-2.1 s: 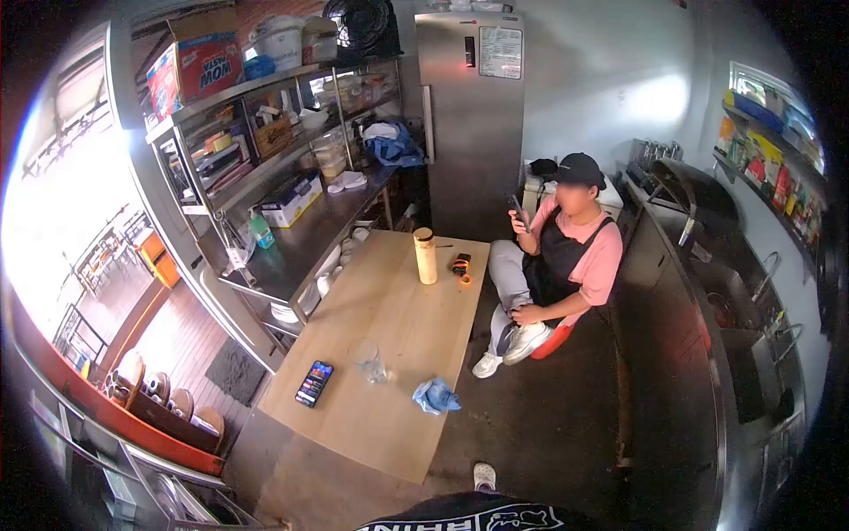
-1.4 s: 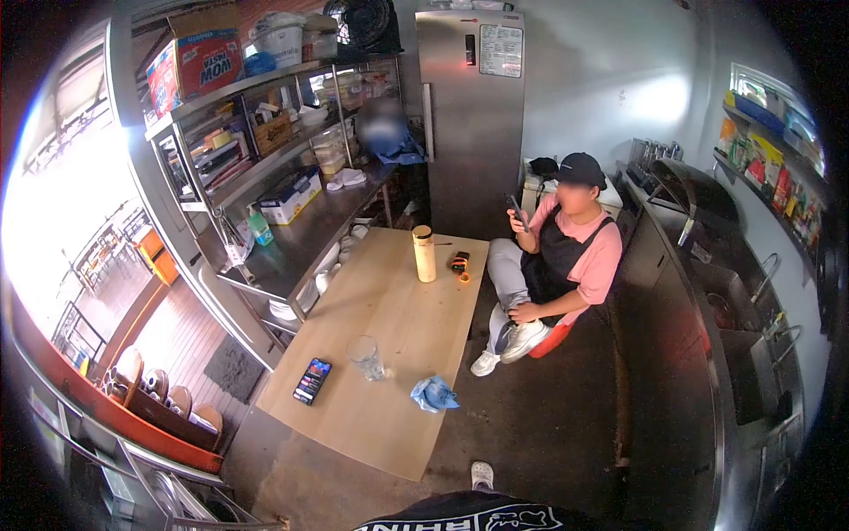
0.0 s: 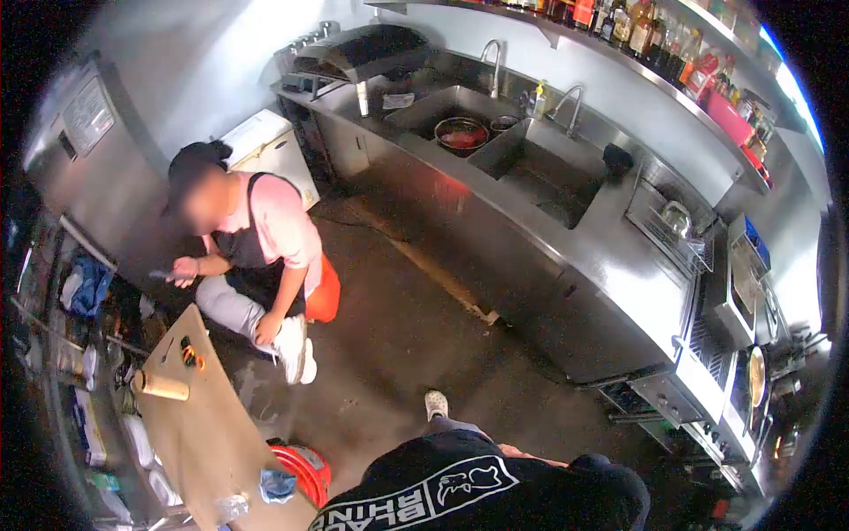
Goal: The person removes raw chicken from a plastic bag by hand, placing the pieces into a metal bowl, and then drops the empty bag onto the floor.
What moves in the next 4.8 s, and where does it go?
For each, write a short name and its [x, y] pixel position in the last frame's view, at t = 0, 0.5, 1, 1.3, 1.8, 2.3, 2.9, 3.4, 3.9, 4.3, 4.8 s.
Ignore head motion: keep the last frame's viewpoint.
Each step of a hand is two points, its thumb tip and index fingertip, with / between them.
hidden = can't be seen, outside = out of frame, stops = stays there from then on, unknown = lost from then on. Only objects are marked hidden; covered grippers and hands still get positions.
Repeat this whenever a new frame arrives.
large steel mixing bowl: [462, 135] [462, 135] [462, 135] [462, 135] [462, 135] [462, 135] [462, 135] [462, 142] [449, 118] [455, 79] [460, 51]
red and clear plastic bag: [460, 137] [460, 137] [460, 137] [460, 137] [460, 137] [464, 138] [468, 124] [463, 130] [461, 134] [464, 127] [469, 119]
right hand: [486, 454]/[489, 454] [493, 377]/[493, 381] [458, 149]/[457, 152] [462, 137]/[465, 133] [462, 154]/[465, 157] [464, 144]/[469, 147] [463, 131]/[466, 133] [459, 140]/[461, 142] [456, 145]/[459, 148] [460, 135]/[464, 137] [465, 125]/[468, 129]

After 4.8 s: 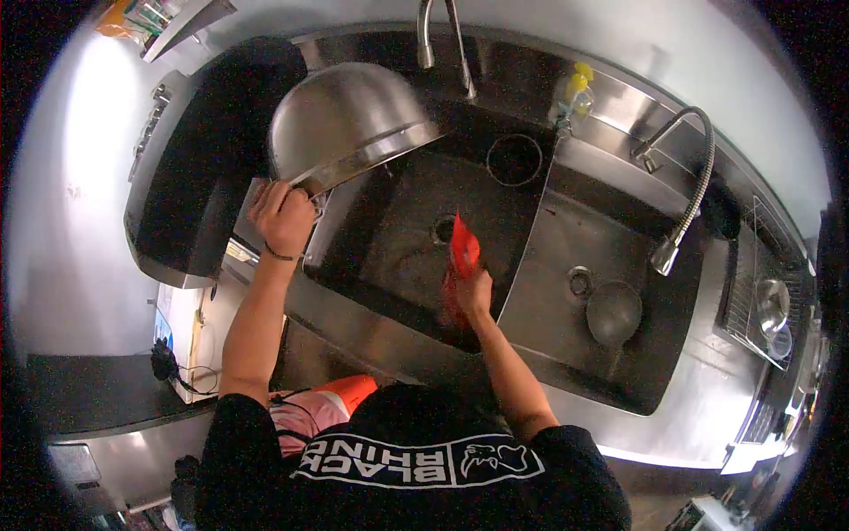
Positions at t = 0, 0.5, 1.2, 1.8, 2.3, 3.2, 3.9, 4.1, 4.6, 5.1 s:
large steel mixing bowl: [350, 126] [334, 187] [389, 301] [665, 418] [713, 414] [723, 399] stops
red and clear plastic bag: [460, 265] [460, 268] [533, 304] [630, 346] [674, 366] [709, 384] [683, 358] [625, 347] [572, 331] [561, 326]
left hand: [303, 188]/[298, 196] [267, 227]/[266, 236] [320, 315]/[315, 296] [613, 388]/[616, 360] [697, 394]/[701, 380] [691, 383]/[688, 368] [695, 359]/[682, 354] [630, 328]/[622, 330] [567, 325]/[568, 327] [572, 338]/[568, 326]
right hand: [454, 271]/[463, 264] [455, 267]/[457, 272] [538, 300]/[542, 296] [644, 370]/[637, 355] [674, 367]/[667, 356] [716, 376]/[708, 370] [678, 352]/[677, 343] [626, 338]/[626, 334] [568, 354]/[567, 343] [546, 343]/[542, 334]

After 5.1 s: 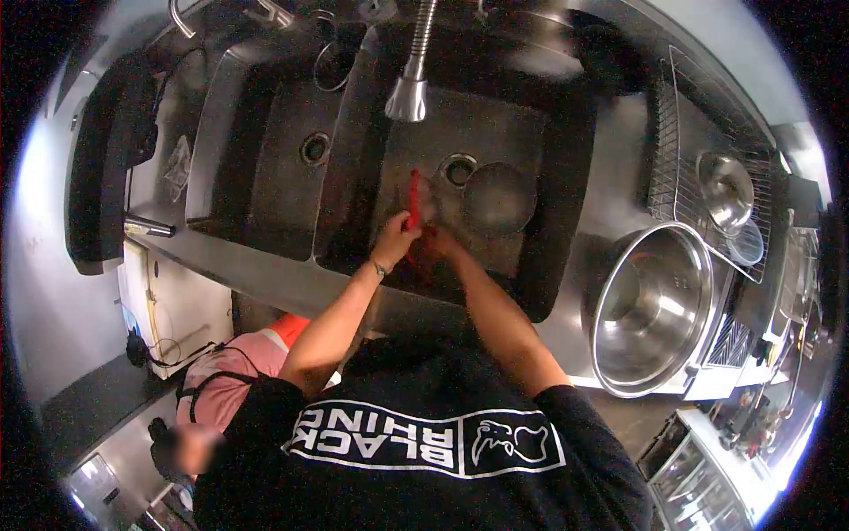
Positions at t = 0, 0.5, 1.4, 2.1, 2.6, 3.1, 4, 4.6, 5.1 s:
left hand: [419, 231]/[418, 217] [417, 218]/[415, 218] [426, 219]/[418, 217] [416, 214]/[414, 220] [416, 205]/[421, 207] [427, 220]/[417, 219] stops
right hand: [416, 241]/[414, 232] [425, 222]/[429, 222] [424, 227]/[430, 225] [433, 221]/[433, 213] [421, 227]/[427, 219] [427, 223]/[430, 230] [427, 228]/[426, 223] [423, 231]/[428, 231] [430, 227]/[432, 221]

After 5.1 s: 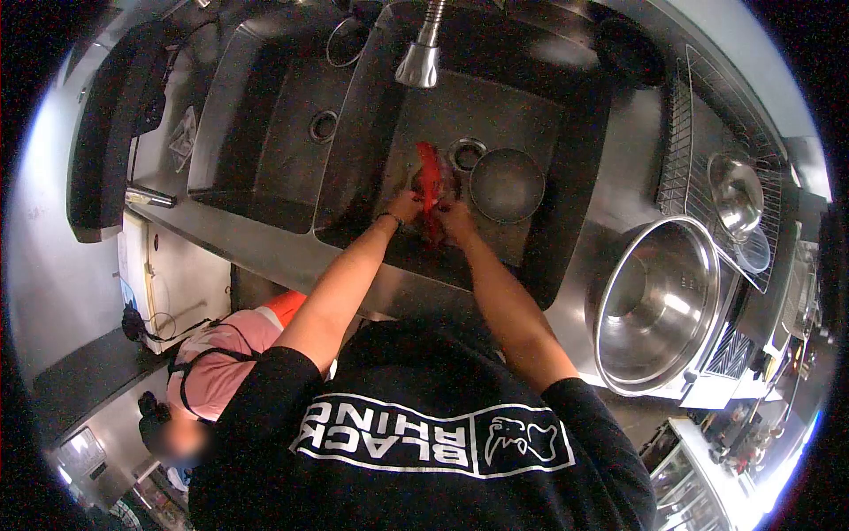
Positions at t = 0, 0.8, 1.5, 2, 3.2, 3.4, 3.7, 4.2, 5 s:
red and clear plastic bag: [430, 190] [434, 191] [429, 185] [428, 173] [406, 199] [400, 202] [406, 201] [415, 192] [422, 197]
left hand: [432, 205]/[424, 204] [428, 207]/[424, 204] [436, 191]/[432, 189] [432, 175]/[430, 176] [420, 200]/[412, 202] [420, 208]/[410, 206] [421, 209]/[411, 198] [394, 203]/[391, 195] [393, 207]/[394, 199]
right hand: [434, 208]/[437, 202] [438, 201]/[438, 196] [426, 212]/[431, 196] [426, 197]/[443, 175] [414, 209]/[424, 178] [415, 206]/[422, 182] [425, 207]/[428, 189] [418, 198]/[427, 195] [443, 208]/[448, 201]

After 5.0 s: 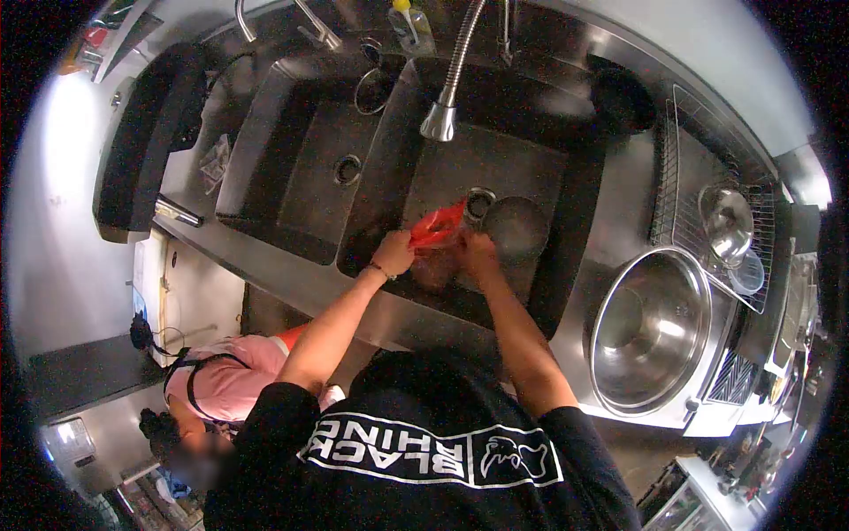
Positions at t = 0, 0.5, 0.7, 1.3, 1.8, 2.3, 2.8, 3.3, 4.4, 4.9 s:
red and clear plastic bag: [436, 239] [421, 233] [430, 228] [448, 232] [444, 232] [454, 248] [474, 241] [459, 224] [445, 228] [436, 211]
left hand: [410, 246]/[412, 239] [420, 256]/[419, 239] [436, 272]/[433, 250] [459, 250]/[446, 235] [396, 205]/[415, 200] [415, 219]/[411, 223] [434, 197]/[431, 198] [463, 251]/[457, 221] [449, 226]/[444, 209] [433, 216]/[443, 222]
right hand: [455, 250]/[460, 243] [422, 247]/[417, 232] [424, 235]/[424, 220] unknown

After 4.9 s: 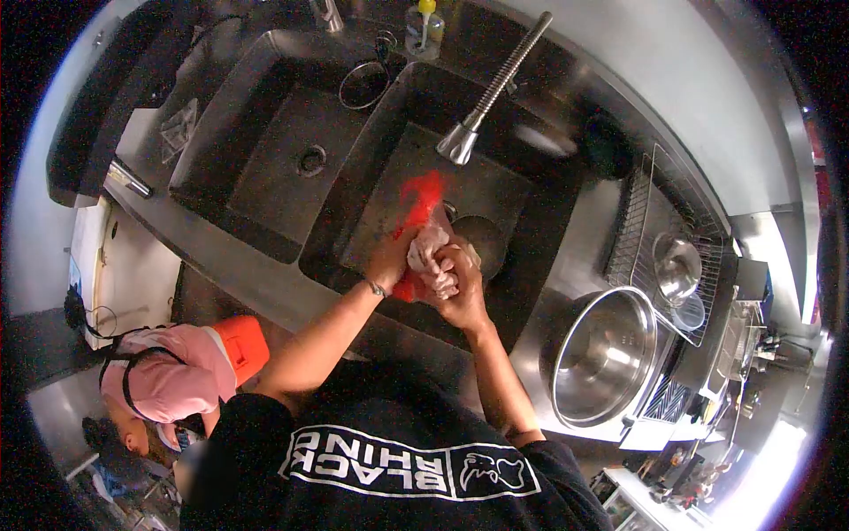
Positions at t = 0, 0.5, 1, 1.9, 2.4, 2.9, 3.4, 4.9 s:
red and clear plastic bag: [419, 226] [414, 229] [421, 234] [407, 243] [410, 258] [410, 272] [408, 272] [437, 274]
clump of raw chicken: [434, 260] [452, 252] [447, 266] [455, 258] [462, 265] [568, 274] [631, 348] [594, 354]
left hand: [413, 229]/[418, 235] [421, 227]/[418, 221] [424, 223]/[455, 235] [396, 222]/[402, 226] [412, 226]/[420, 231] [407, 241]/[411, 249] [405, 234]/[407, 244] [449, 234]/[458, 241]
right hand: [432, 279]/[444, 252] [450, 272]/[460, 242] [438, 285]/[448, 264] [464, 269]/[476, 246] [493, 267]/[506, 242] [609, 286]/[609, 280] [653, 349]/[654, 339] [434, 298]/[436, 273]

